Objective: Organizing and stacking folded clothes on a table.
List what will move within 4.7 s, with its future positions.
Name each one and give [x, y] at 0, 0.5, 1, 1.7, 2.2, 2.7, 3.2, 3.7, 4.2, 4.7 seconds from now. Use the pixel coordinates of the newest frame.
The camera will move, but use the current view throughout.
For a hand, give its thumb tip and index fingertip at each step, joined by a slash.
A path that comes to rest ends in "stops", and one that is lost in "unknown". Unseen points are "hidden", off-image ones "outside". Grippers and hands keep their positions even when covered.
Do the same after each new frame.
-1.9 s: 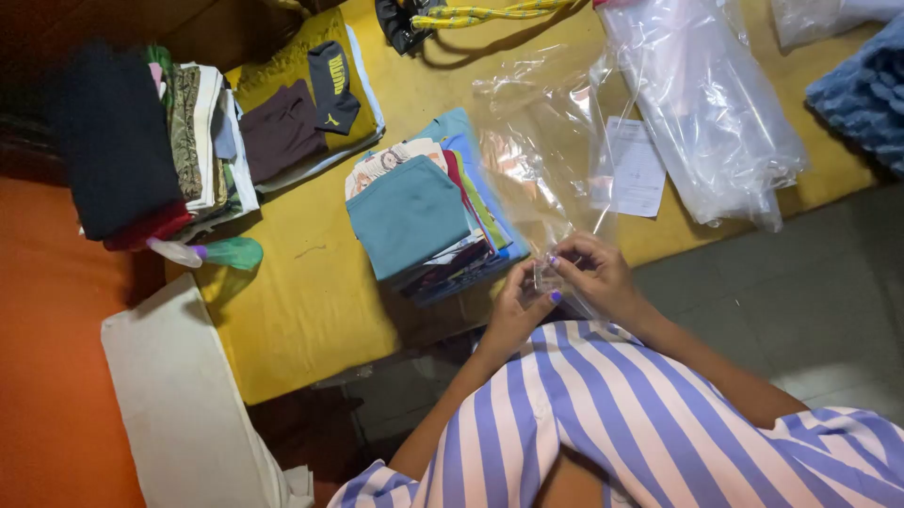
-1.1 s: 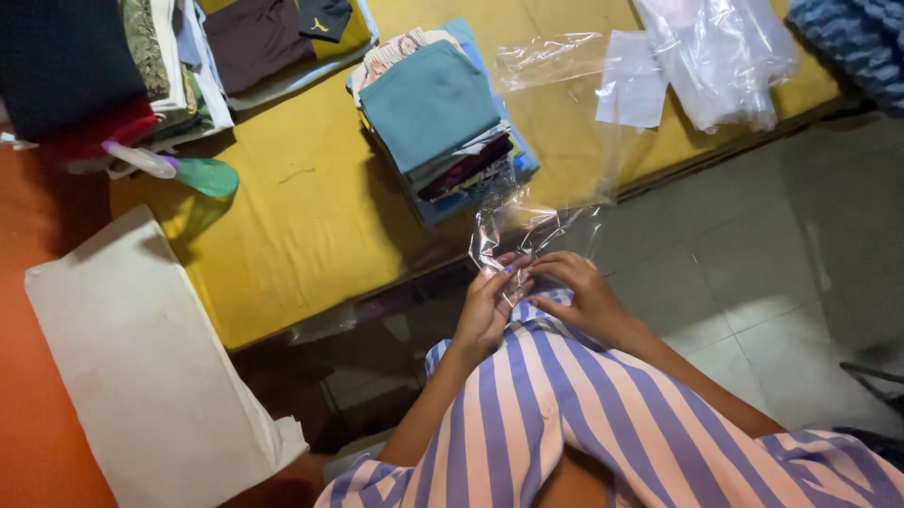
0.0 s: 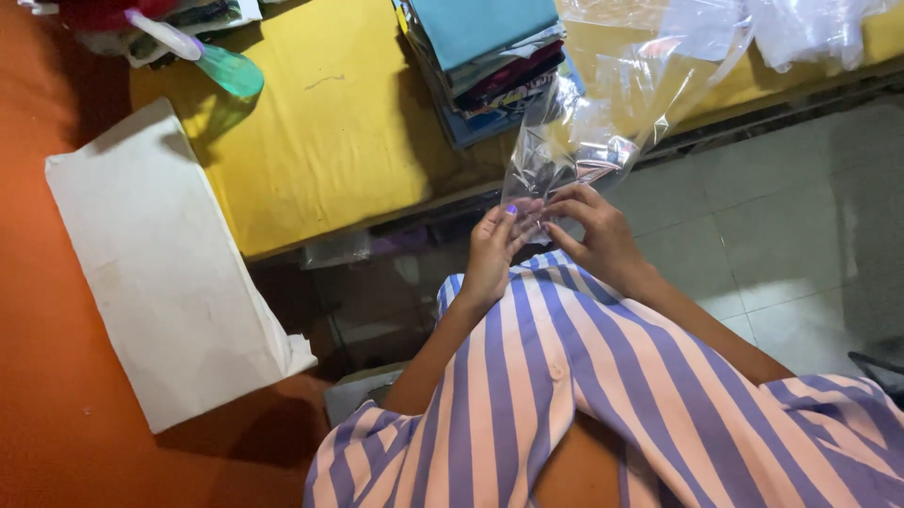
clear plastic bag: [610, 99] [631, 110] [564, 207] [537, 222] [529, 229] [499, 220] [505, 214] [492, 210] [497, 209] [509, 207]
left hand: [513, 211]/[526, 203] [515, 210]/[526, 217] [423, 216]/[434, 222] [366, 236]/[323, 232] [476, 219]/[468, 222] [427, 227]/[427, 228] [451, 203]/[445, 203] [422, 223]/[413, 224] [417, 223]/[414, 218] [422, 172]/[438, 164]
right hand: [548, 227]/[547, 211] [554, 228]/[553, 215] [680, 134]/[702, 121] [642, 162]/[642, 160] [556, 219]/[560, 211] [569, 159]/[565, 160] [536, 161]/[538, 156] [540, 143]/[540, 145] [541, 143]/[545, 146] [554, 93]/[542, 110]

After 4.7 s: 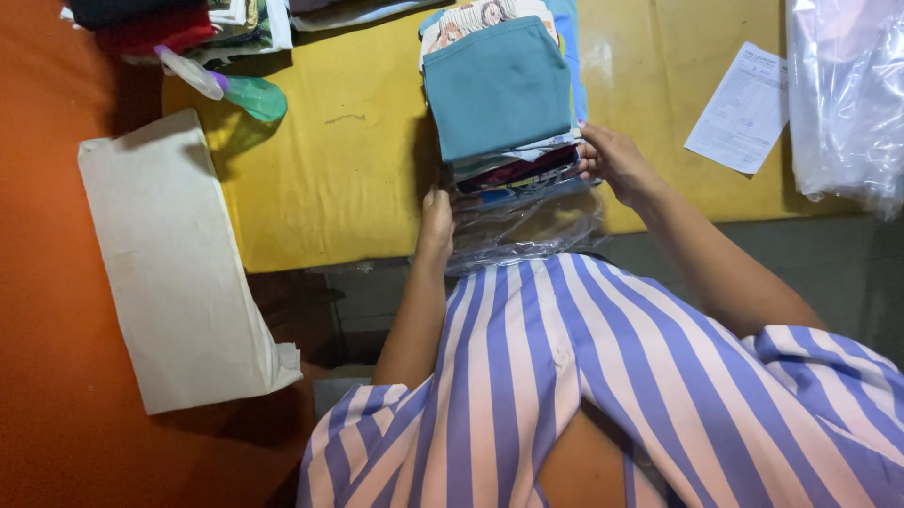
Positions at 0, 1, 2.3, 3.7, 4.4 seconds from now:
plain teal folded garment: [497, 89] [515, 83] [504, 67] [512, 119] [503, 125]
left hand: [443, 183]/[460, 177] [474, 169]/[472, 157] [467, 175]/[481, 175] [463, 165]/[460, 147] [455, 122]/[421, 67]
right hand: [584, 123]/[570, 137] [565, 120]/[560, 103] [587, 141]/[584, 141] [552, 132]/[548, 120] [548, 101]/[573, 43]

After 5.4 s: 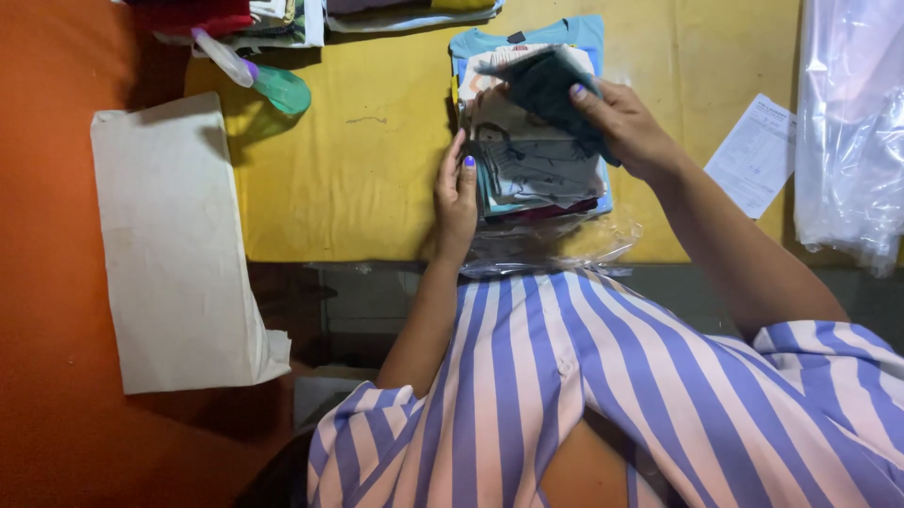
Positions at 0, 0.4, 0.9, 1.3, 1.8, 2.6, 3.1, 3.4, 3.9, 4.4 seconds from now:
stack of folded clothes: [531, 141] [531, 141] [525, 129] [524, 122] [529, 113] [526, 121] [531, 119] [535, 121] [537, 121] [527, 121]
plain teal folded garment: [554, 96] [519, 133] [519, 104] [521, 107] [519, 63] [525, 81] [555, 34] [545, 44] [534, 74] [523, 103]
gray pinstriped folded garment: hidden hidden hidden hidden hidden hidden [560, 105] [530, 159] [535, 139] hidden
left hand: [469, 162]/[464, 132] [482, 193]/[464, 164] [487, 151]/[490, 151] [476, 141]/[484, 143] [478, 163]/[475, 159] [485, 153]/[495, 151] [456, 154]/[480, 146] [469, 145]/[503, 142] [503, 172]/[511, 145] [478, 157]/[494, 142]
right hand: [568, 105]/[546, 87] [532, 194]/[487, 160] [536, 155]/[499, 113] [530, 216]/[491, 110] [546, 121]/[526, 73] [556, 156]/[523, 81] [591, 84]/[577, 48] [585, 105]/[571, 70] [649, 16]/[658, 53] [539, 204]/[500, 121]

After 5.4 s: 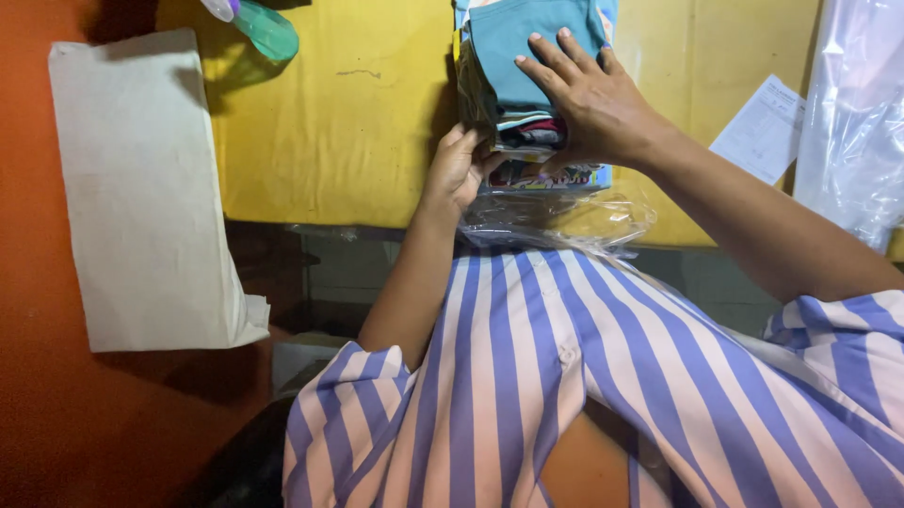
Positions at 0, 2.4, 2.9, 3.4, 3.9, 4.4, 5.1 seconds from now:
stack of folded clothes: [534, 92] [553, 127] [532, 93] [509, 90] stops
plain teal folded garment: [534, 56] hidden [531, 99] hidden hidden hidden hidden
teal printed T-shirt: hidden [528, 28] [421, 6] [523, 58] [511, 75] [511, 86] [511, 86]
left hand: [482, 123]/[488, 113] [472, 55]/[479, 34] [400, 38]/[404, 16] [496, 141]/[540, 110] [501, 165]/[534, 131] [524, 120]/[513, 70] [492, 132]/[478, 85]

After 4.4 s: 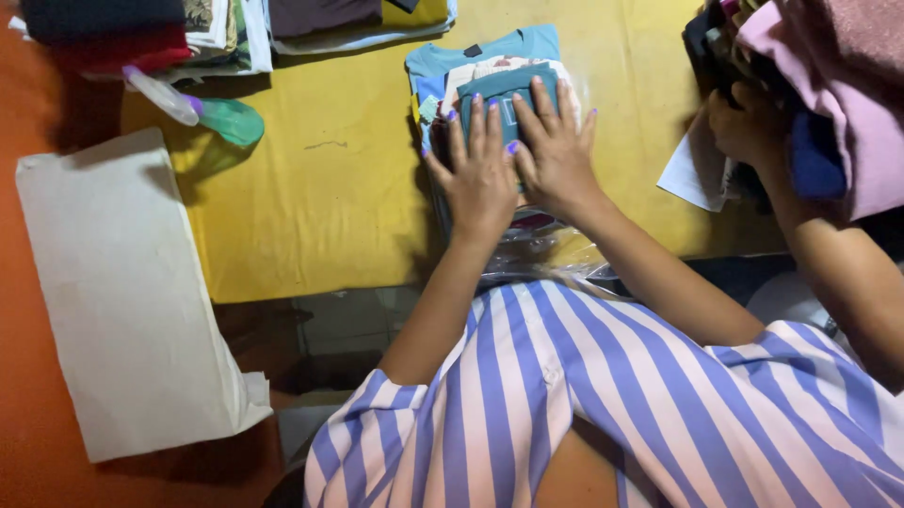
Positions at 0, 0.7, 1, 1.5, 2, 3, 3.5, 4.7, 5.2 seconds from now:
clear plastic bag: [544, 260] [544, 260] [544, 260] [544, 260] [529, 285] [530, 295] [486, 293] [381, 237] [389, 199]
left hand: [509, 154]/[491, 109] [478, 169]/[459, 127] [496, 166]/[467, 122] [449, 221]/[407, 192] [451, 271]/[442, 271] [461, 280]/[458, 284] [441, 262]/[441, 267] [320, 146]/[290, 124] [338, 106]/[281, 74]
right hand: [518, 147]/[519, 102] [488, 167]/[489, 116] [506, 156]/[504, 103] [588, 222]/[590, 191] [578, 245]/[575, 236] [589, 231]/[634, 177] [544, 278]/[542, 264] [594, 212]/[586, 208] [602, 226]/[596, 213]

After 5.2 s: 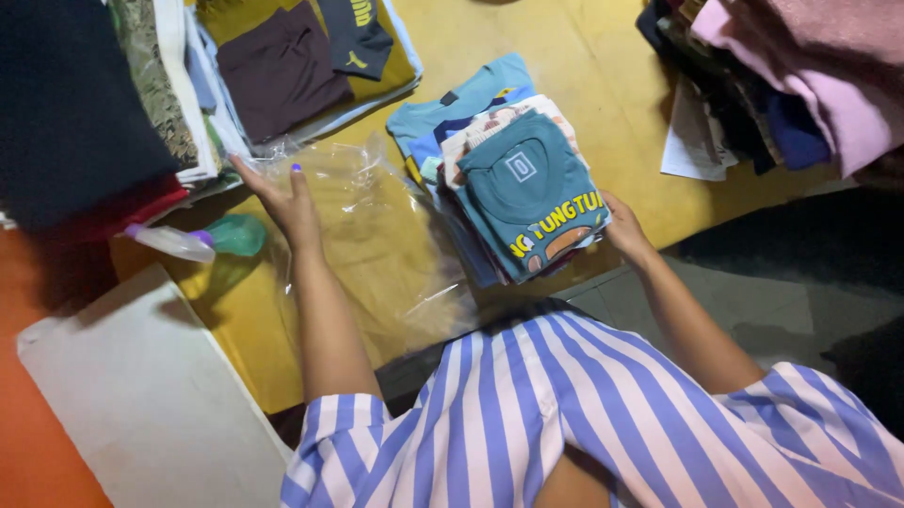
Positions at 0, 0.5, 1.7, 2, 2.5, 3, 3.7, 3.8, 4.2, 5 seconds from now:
clear plastic bag: [374, 247] [352, 219] stops
white paper receipt: [691, 138] [691, 138] [691, 138] [691, 138] [691, 138] [691, 138] [691, 95] [691, 94] [639, 99] [634, 96]
left hand: [297, 173]/[231, 161] [483, 258]/[463, 238] [484, 249]/[504, 244] [500, 254]/[518, 247] [490, 250]/[513, 245] [483, 246]/[503, 240] [469, 243]/[481, 238] [467, 242]/[480, 237] [465, 237]/[479, 231] [462, 231]/[477, 226]
right hand: [589, 209]/[579, 197] [600, 201]/[593, 196] [576, 200]/[554, 203] [576, 201]/[550, 203] [574, 206]/[546, 207] [639, 161]/[650, 138] [641, 150]/[651, 132] [642, 155]/[654, 139] [598, 180]/[609, 160] [595, 178]/[606, 156]

